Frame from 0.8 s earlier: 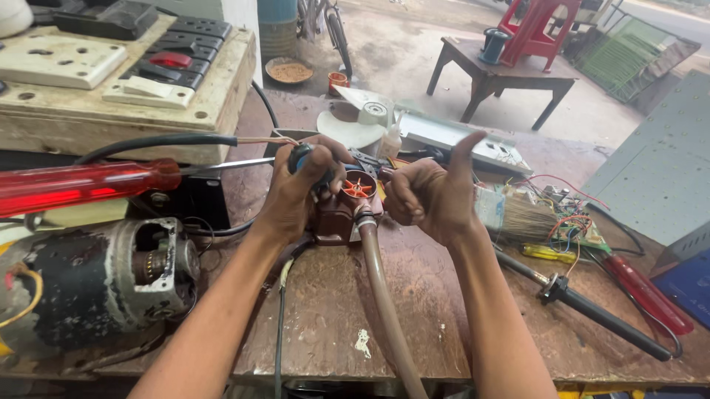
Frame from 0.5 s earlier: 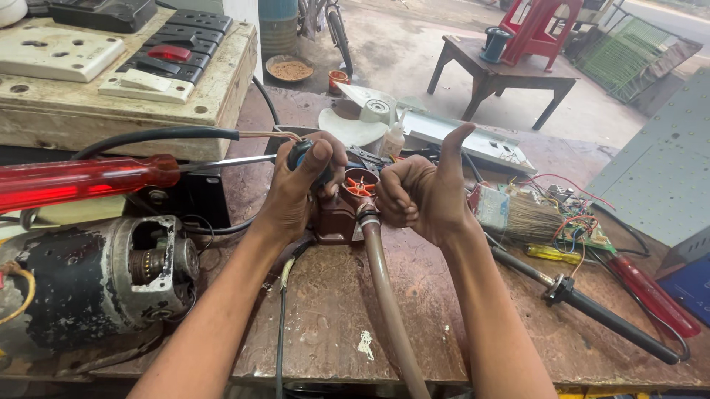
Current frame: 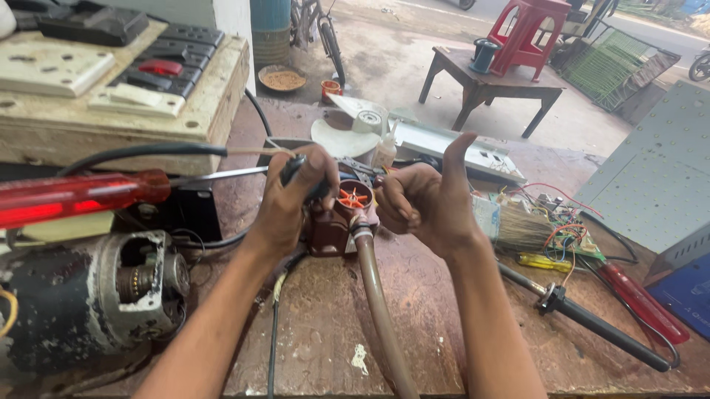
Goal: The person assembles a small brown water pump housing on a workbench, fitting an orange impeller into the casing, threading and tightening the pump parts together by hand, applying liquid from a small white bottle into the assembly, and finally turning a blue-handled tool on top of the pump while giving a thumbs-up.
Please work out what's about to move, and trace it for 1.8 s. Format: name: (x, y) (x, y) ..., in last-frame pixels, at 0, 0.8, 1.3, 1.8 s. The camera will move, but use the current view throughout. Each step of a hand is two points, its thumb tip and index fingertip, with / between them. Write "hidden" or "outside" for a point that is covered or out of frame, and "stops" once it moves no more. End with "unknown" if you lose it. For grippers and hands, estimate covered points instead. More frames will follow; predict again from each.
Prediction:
blue and black round pump cover: (302, 175) (311, 192) (314, 192) (294, 166)
left hand: (320, 154)/(334, 188) (290, 150)/(324, 208) (300, 152)/(329, 207) (331, 160)/(317, 166)
right hand: (470, 139)/(420, 215) (454, 138)/(414, 220) (456, 138)/(414, 216) (430, 139)/(400, 199)

